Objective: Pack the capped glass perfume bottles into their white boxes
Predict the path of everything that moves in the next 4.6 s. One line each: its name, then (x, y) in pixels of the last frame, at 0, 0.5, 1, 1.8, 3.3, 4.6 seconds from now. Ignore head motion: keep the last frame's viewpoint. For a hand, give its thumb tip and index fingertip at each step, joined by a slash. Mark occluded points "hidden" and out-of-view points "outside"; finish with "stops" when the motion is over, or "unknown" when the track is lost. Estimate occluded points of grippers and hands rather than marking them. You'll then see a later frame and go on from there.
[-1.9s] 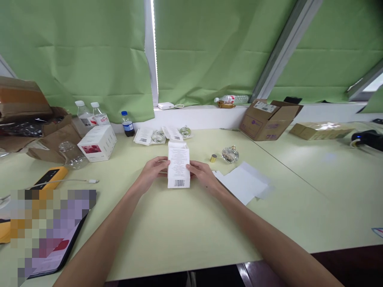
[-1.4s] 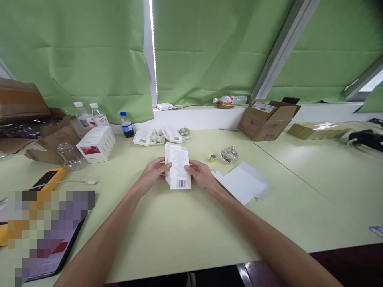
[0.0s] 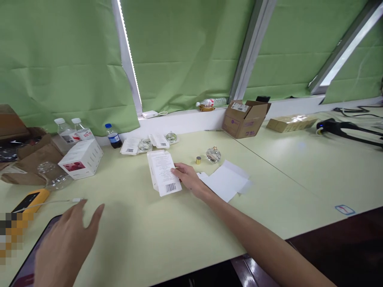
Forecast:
white printed perfume box: (164, 174) (167, 171) (155, 175) (160, 167) stops
right hand: (172, 169)/(169, 166) (170, 175)/(161, 176) (165, 184)/(159, 185) (171, 171)/(169, 163) (171, 177)/(165, 163) (169, 180)/(163, 164)

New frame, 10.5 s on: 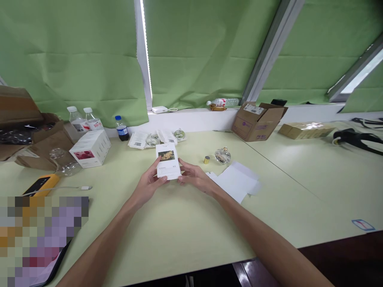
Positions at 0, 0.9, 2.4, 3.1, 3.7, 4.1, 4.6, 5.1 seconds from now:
left hand: (168, 176)/(160, 157) (170, 178)/(167, 158) (170, 178)/(164, 158) (169, 178)/(166, 161) stops

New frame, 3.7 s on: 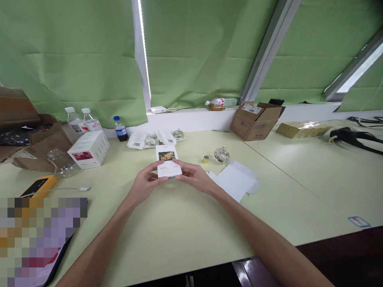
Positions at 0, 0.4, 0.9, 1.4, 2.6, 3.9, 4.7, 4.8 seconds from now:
left hand: (167, 177)/(165, 163) (168, 178)/(165, 162) (167, 179)/(165, 163) (167, 179)/(165, 164) (165, 174)/(165, 162) (167, 180)/(165, 170) (172, 183)/(170, 173) (167, 176)/(165, 169)
right hand: (178, 178)/(173, 160) (178, 179)/(173, 162) (178, 179)/(173, 162) (178, 179)/(173, 163) (178, 175)/(173, 162) (178, 175)/(175, 165) (175, 177)/(173, 172) (176, 176)/(174, 168)

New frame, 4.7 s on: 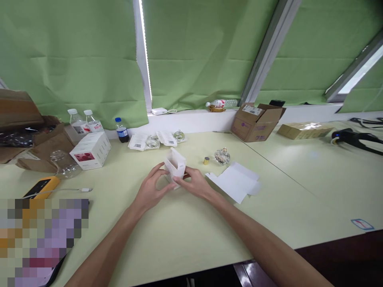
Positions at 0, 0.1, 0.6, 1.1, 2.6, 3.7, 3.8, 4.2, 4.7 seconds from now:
white printed perfume box: (175, 167) (172, 168) (169, 171) (168, 171) (158, 171) (139, 173) stops
white cardboard insert sheet: (236, 183) (236, 183) (236, 183) (236, 183) (236, 183) (210, 188) (202, 187) (182, 179) (173, 171)
left hand: (172, 184)/(170, 174) (168, 178)/(166, 170) (165, 174)/(164, 164) (164, 174)/(163, 165) (157, 175)/(154, 165) (165, 178)/(165, 175) (167, 180)/(167, 177) (172, 180)/(171, 174) (161, 178)/(158, 167)
right hand: (175, 179)/(174, 174) (177, 177)/(175, 169) (179, 175)/(174, 161) (179, 175)/(174, 164) (180, 177)/(174, 174) (201, 174)/(209, 182) (197, 173)/(203, 180) (184, 172)/(184, 177) (188, 166)/(186, 166)

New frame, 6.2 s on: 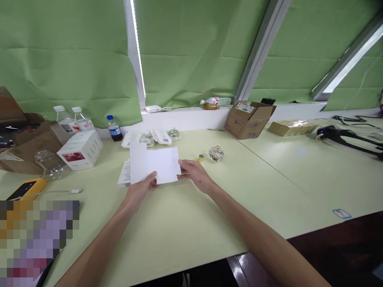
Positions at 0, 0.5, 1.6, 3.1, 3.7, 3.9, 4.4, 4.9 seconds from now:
white cardboard insert sheet: (154, 163) (154, 164) (164, 158) (161, 164) stops
left hand: (157, 173)/(154, 171) (158, 173)/(155, 170) (149, 166)/(149, 160) (148, 174)/(149, 172) (152, 175)/(152, 168) (153, 176)/(152, 167) (153, 176)/(153, 169) (156, 180)/(157, 177)
right hand: (181, 161)/(174, 167) (179, 163)/(173, 168) (190, 158)/(187, 158) (187, 165)/(185, 167) (182, 168)/(181, 170) (180, 169)/(178, 171) (179, 169)/(175, 170) (179, 169)/(175, 171)

